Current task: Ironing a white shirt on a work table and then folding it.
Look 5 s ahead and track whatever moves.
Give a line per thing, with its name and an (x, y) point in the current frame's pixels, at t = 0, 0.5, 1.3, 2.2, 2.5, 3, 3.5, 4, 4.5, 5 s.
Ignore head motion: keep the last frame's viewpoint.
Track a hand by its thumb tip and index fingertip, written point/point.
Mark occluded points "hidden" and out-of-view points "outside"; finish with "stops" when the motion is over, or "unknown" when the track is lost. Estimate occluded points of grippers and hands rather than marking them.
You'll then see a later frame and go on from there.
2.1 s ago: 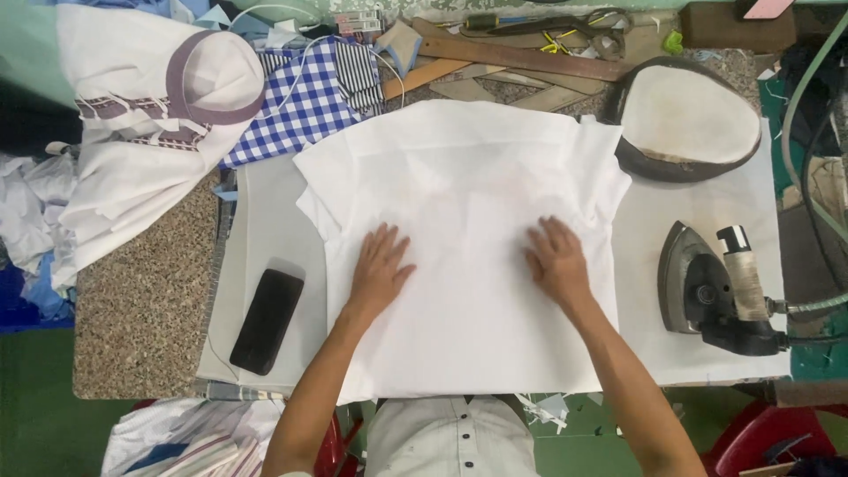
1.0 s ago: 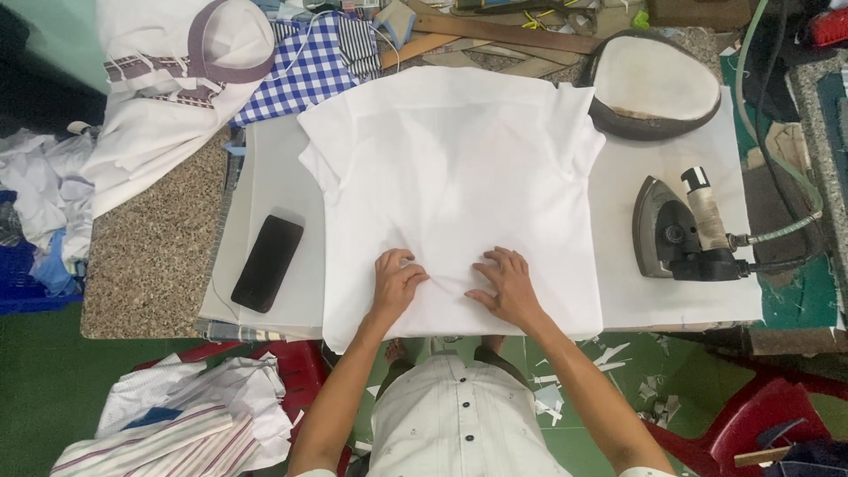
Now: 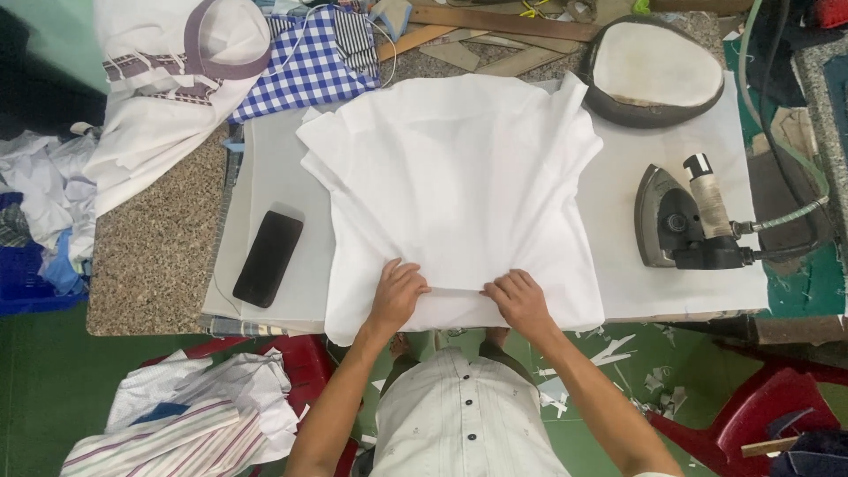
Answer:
white short-sleeved shirt: (457, 201) (458, 211) (453, 211) (453, 211) (453, 211) (453, 211) (453, 211) (453, 211) (461, 223) (330, 425)
steam iron with hose: (686, 221) (686, 221) (686, 221) (538, 211) (458, 233) (481, 231) (694, 261) (703, 216) (702, 200) (693, 214)
black rectangular pressing block: (268, 258) (268, 258) (268, 258) (268, 258) (274, 243) (304, 251) (629, 184) (710, 154) stops
left hand: (432, 288)/(424, 290) (455, 283)/(448, 277) (474, 248)/(452, 212) (335, 251)/(302, 235) (292, 255)/(257, 235) (327, 271)/(293, 252) (621, 215)/(622, 179) (456, 115)/(466, 93) (449, 119)/(448, 109) outside
right hand: (485, 289)/(486, 286) (477, 288)/(475, 277) (577, 237)/(588, 218) (512, 232)/(531, 212) (432, 262)/(443, 239) (449, 249)/(462, 233) (680, 248)/(699, 239) (696, 194)/(715, 183) (674, 241)/(703, 203) (461, 337)/(458, 308)

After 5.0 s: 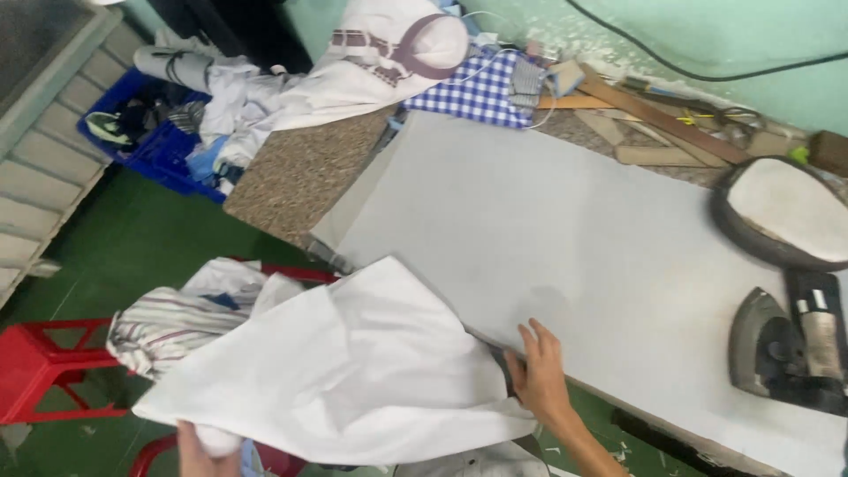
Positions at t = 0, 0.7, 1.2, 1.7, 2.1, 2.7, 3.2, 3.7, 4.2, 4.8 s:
white short-sleeved shirt: (351, 378) (431, 373) (256, 321) (407, 138) (455, 220) (446, 215) (446, 222) stops
steam iron with hose: (788, 351) (788, 351) (788, 351) (788, 351) (788, 351) (788, 351) (793, 345) (609, 357) (602, 312) (601, 333)
left hand: (230, 414)/(202, 388) (377, 385)/(410, 359) (185, 268)/(162, 250) (562, 151)/(554, 131) (602, 251)/(588, 233) (557, 306)/(581, 263) (551, 308)/(581, 259) (552, 306)/(582, 263) (549, 350)/(538, 340) (485, 396)/(491, 389)
right hand: (510, 355)/(520, 327) (492, 409)/(483, 389) (359, 331)/(347, 318) (513, 281)/(525, 259) (563, 322)/(559, 312) (739, 371)/(805, 365) (789, 320)/(800, 331) (591, 334)/(610, 332) (595, 290)/(613, 305) (597, 298)/(608, 309)

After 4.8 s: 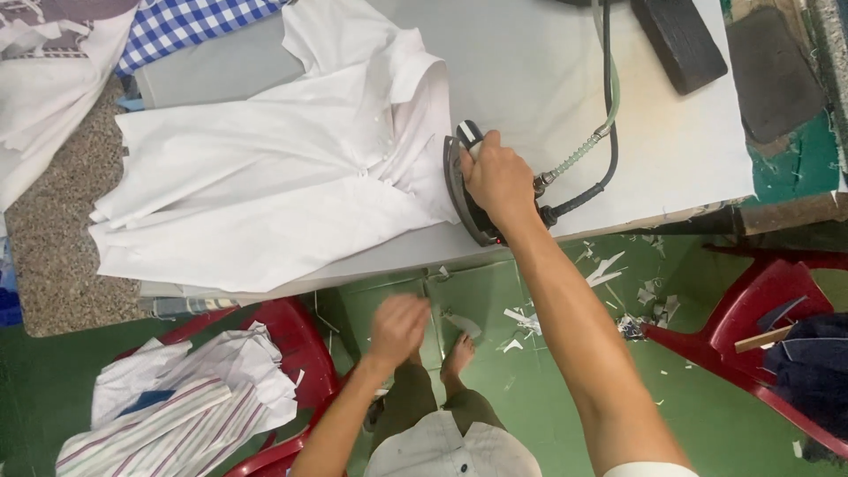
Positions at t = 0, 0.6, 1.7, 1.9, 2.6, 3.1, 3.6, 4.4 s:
steam iron with hose: (490, 188) (487, 183) (479, 163) (477, 162) (477, 147) (475, 154) (477, 176) (708, 201)
left hand: (433, 313)/(434, 303) (350, 199)/(344, 189) (404, 165)/(386, 134) (373, 134)/(372, 128) (404, 122)/(399, 119) (437, 245)/(430, 241) (429, 248)/(421, 247) (664, 76)/(701, 56)
right hand: (467, 154)/(486, 157) (463, 152)/(488, 161) (460, 129)/(484, 129) (461, 130)/(486, 126) (456, 122)/(484, 133) (457, 121)/(479, 130) (454, 145)/(477, 155) (691, 180)/(721, 190)

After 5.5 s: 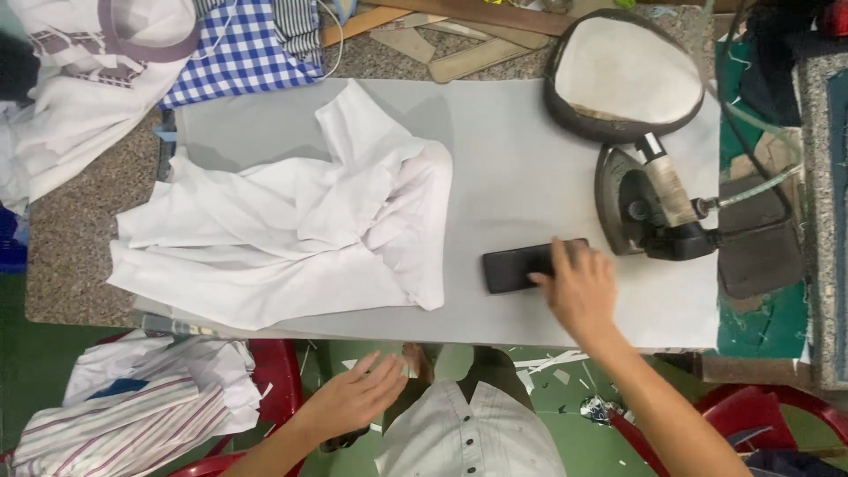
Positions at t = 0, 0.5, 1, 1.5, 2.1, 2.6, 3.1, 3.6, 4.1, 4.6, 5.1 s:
white short-sleeved shirt: (298, 225) (298, 225) (298, 225) (298, 225) (298, 225) (298, 225) (300, 225) (291, 208) (298, 206) (297, 227) (306, 230)
black rectangular pressing block: (534, 266) (515, 294) (479, 278) (482, 223) (483, 231) (481, 246) (480, 268) (527, 148) stops
left hand: (400, 390)/(405, 377) (409, 318)/(407, 301) (415, 316)/(404, 295) (431, 305)/(427, 294) (430, 300)/(424, 303) (427, 299)/(423, 302) (427, 281)/(422, 285) (392, 130)/(393, 135) (238, 267)/(235, 261) (340, 240)/(344, 228) (397, 286)/(410, 262)
right hand: (541, 272)/(562, 239) (476, 302)/(501, 268) (440, 257)/(444, 253) (441, 204)/(448, 207) (442, 210)/(447, 214) (439, 227)/(446, 229) (441, 237)/(445, 241) (439, 164)/(450, 151) (428, 215)/(430, 211) (415, 304)/(416, 305) (567, 267)/(586, 250)

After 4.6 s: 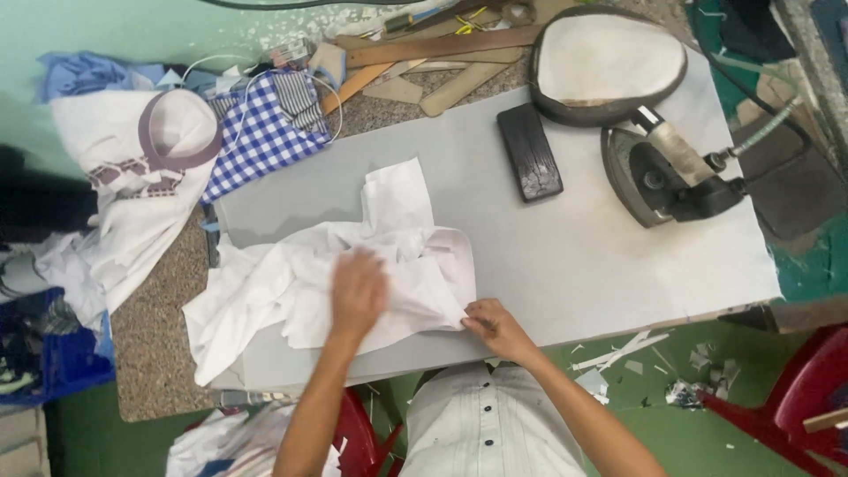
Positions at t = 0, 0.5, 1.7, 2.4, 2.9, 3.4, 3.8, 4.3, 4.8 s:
white short-sleeved shirt: (338, 278) (349, 279) (344, 278) (372, 260) (372, 260) (371, 278) (369, 278) (354, 281) (356, 282)
steam iron with hose: (662, 175) (662, 175) (567, 285) (493, 274) (494, 275) (493, 274) (495, 251) (497, 251) (559, 308)
black rectangular pressing block: (530, 154) (530, 154) (530, 154) (532, 156) (553, 159) stops
left hand: (380, 280)/(380, 268) (442, 310)/(448, 285) (464, 218)/(454, 227) (524, 182)/(550, 150) (470, 188)/(461, 180) (458, 204)/(455, 200) (458, 203)/(455, 200) (465, 185)/(456, 198) (473, 230)/(457, 196)
right hand: (463, 324)/(463, 325) (600, 252)/(614, 231) (546, 281)/(561, 253) (479, 241)/(501, 253) (477, 242)/(503, 251) (474, 238)/(500, 249) (478, 213)/(499, 227) (479, 218)/(496, 230) (528, 295)/(552, 294)

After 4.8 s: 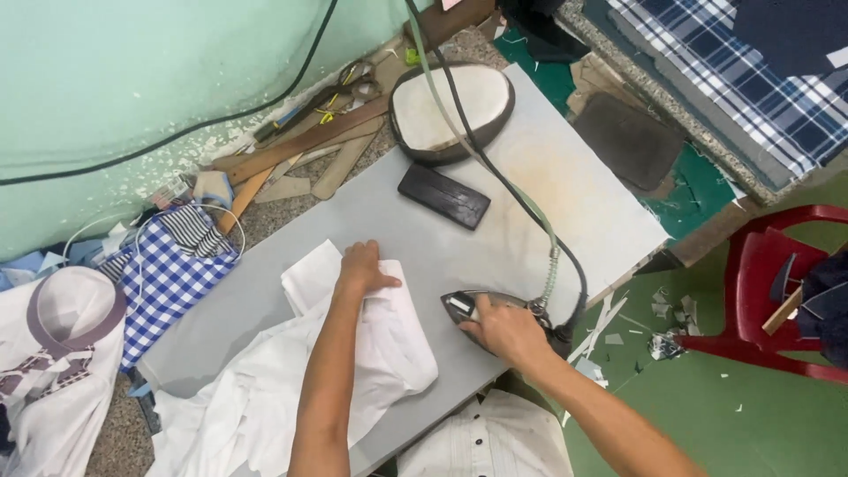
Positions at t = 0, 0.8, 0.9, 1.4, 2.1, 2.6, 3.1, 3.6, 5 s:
steam iron with hose: (501, 322) (551, 192) stops
black rectangular pressing block: (444, 196) (444, 196) (444, 196) (452, 244) (414, 297) (408, 290) (405, 260) (448, 313) (433, 294)
left hand: (400, 282)/(375, 258) (400, 282)/(376, 256) (399, 281)/(375, 254) (395, 281)/(374, 256) (381, 282)/(375, 260) (382, 281)/(374, 257) (379, 283)/(371, 259) (379, 281)/(375, 261) (383, 285)/(381, 285)
right hand: (463, 324)/(485, 314) (555, 210)/(553, 181) (497, 221)/(496, 189) (447, 272)/(459, 246) (391, 291)/(406, 269) (384, 281)/(400, 259) (384, 258)/(389, 230) (418, 339)/(410, 309) (397, 286)/(413, 291)

